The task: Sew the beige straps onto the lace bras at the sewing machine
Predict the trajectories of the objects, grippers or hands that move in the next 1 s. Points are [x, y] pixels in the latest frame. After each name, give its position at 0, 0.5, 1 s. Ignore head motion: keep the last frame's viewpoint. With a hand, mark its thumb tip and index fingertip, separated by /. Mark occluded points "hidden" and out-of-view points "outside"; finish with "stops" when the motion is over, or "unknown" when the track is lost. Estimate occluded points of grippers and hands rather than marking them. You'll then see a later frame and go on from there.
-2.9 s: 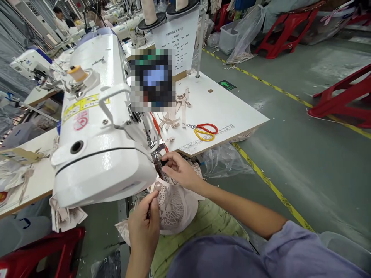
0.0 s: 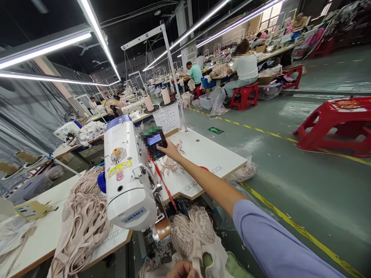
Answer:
right hand: [158, 147]/[161, 142] [158, 147]/[160, 142] [190, 261]/[187, 251]

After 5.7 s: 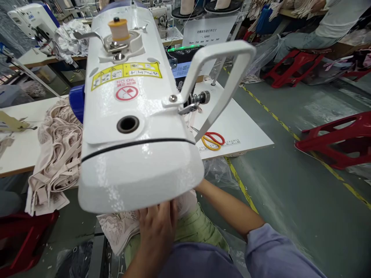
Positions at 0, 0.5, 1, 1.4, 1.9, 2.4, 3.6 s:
beige lace bra: [177, 205] [180, 205] [179, 203] [174, 199] [170, 202] [172, 203] outside
left hand: [170, 199]/[169, 184] [170, 198]/[169, 182] [168, 200]/[164, 185] [155, 196]/[148, 186] [159, 196]/[145, 190] [151, 199]/[142, 192] [164, 242]/[180, 239]

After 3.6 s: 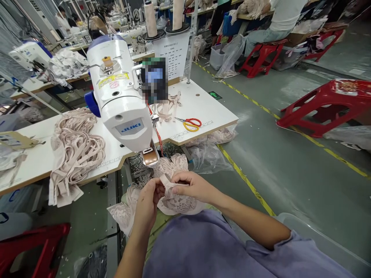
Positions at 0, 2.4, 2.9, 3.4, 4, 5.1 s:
beige lace bra: [177, 201] hidden hidden [159, 188] [157, 189] [156, 183]
right hand: [171, 190]/[170, 189] [170, 166]/[172, 168] unknown

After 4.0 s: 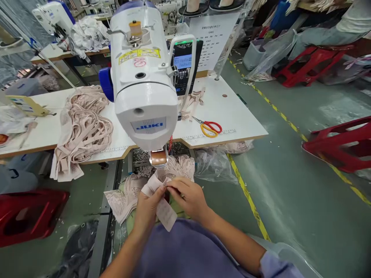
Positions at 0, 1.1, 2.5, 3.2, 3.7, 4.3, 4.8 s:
beige lace bra: [159, 195] [158, 185] [165, 183] [168, 183] [168, 186] [166, 179] [152, 168]
left hand: [166, 186]/[165, 183] [169, 192]/[172, 192] [174, 188]/[175, 186] [177, 186]/[178, 186] [178, 184]/[174, 187] [144, 194]/[153, 174] [155, 186]/[152, 166]
right hand: [171, 188]/[166, 186] [175, 190]/[174, 191] [186, 187]/[187, 185] [182, 187]/[180, 187] [181, 186]/[179, 187] [176, 179]/[175, 178] [167, 158]/[169, 162]

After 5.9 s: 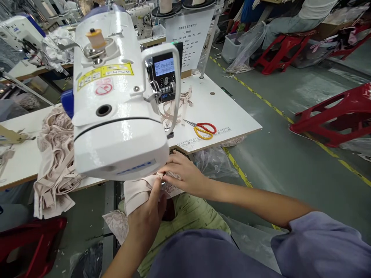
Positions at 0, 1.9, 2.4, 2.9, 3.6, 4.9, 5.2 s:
beige lace bra: [150, 190] [155, 189] [158, 187] [158, 186] [164, 201] [168, 201] [165, 198]
left hand: [162, 194]/[159, 176] [157, 192]/[152, 175] [158, 192]/[152, 175] [160, 192]/[154, 173] [191, 218]/[171, 197] [168, 200]/[168, 211] [162, 198]/[162, 210]

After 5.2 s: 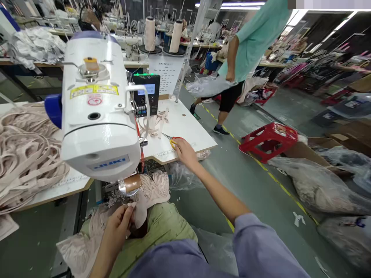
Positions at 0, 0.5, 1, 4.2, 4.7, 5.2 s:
beige lace bra: [138, 207] [137, 211] [133, 222] [128, 197] stops
red and yellow scissors: [174, 141] [183, 196] [159, 217] [168, 135] stops
left hand: [135, 206]/[133, 220] [131, 207]/[134, 215] [132, 213]/[135, 222] [140, 207]/[132, 187] [139, 204]/[130, 184] [133, 205]/[128, 186]
right hand: [174, 149]/[171, 146] [178, 194]/[175, 185] [162, 224]/[155, 213] [134, 165]/[133, 166] unknown

